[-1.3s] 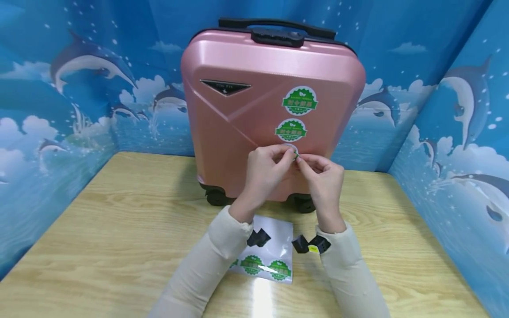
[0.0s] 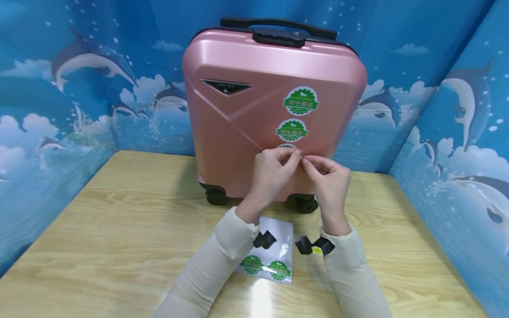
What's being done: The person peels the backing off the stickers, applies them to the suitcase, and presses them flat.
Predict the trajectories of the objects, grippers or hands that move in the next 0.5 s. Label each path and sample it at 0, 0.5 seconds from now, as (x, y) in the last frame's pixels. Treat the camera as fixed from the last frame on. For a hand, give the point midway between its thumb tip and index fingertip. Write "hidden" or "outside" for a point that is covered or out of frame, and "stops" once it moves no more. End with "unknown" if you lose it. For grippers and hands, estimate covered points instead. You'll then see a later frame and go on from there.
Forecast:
left hand: (301, 152) (276, 161)

